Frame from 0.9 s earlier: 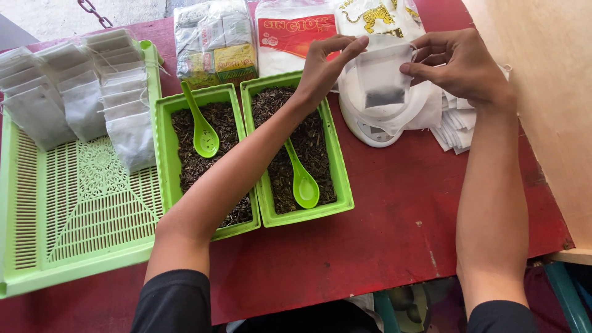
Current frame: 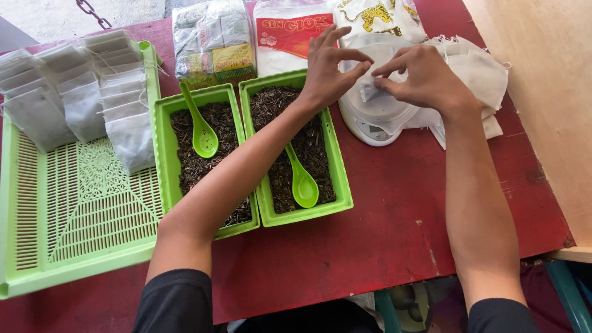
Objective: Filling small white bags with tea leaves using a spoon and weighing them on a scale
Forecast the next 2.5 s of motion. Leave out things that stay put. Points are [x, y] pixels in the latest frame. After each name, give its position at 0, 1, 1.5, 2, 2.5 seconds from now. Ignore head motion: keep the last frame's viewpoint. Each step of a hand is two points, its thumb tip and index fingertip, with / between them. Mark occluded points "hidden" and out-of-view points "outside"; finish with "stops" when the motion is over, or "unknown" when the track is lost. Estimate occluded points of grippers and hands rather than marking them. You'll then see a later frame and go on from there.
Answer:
left hand: [370, 65]/[372, 62] [374, 73]/[368, 74] [384, 68]/[378, 87] [374, 57]/[374, 79] [382, 67]/[370, 90]
right hand: [375, 82]/[371, 76] [399, 54]/[399, 49] [381, 82]/[380, 83] [395, 80]/[398, 78] [381, 102]/[381, 89]

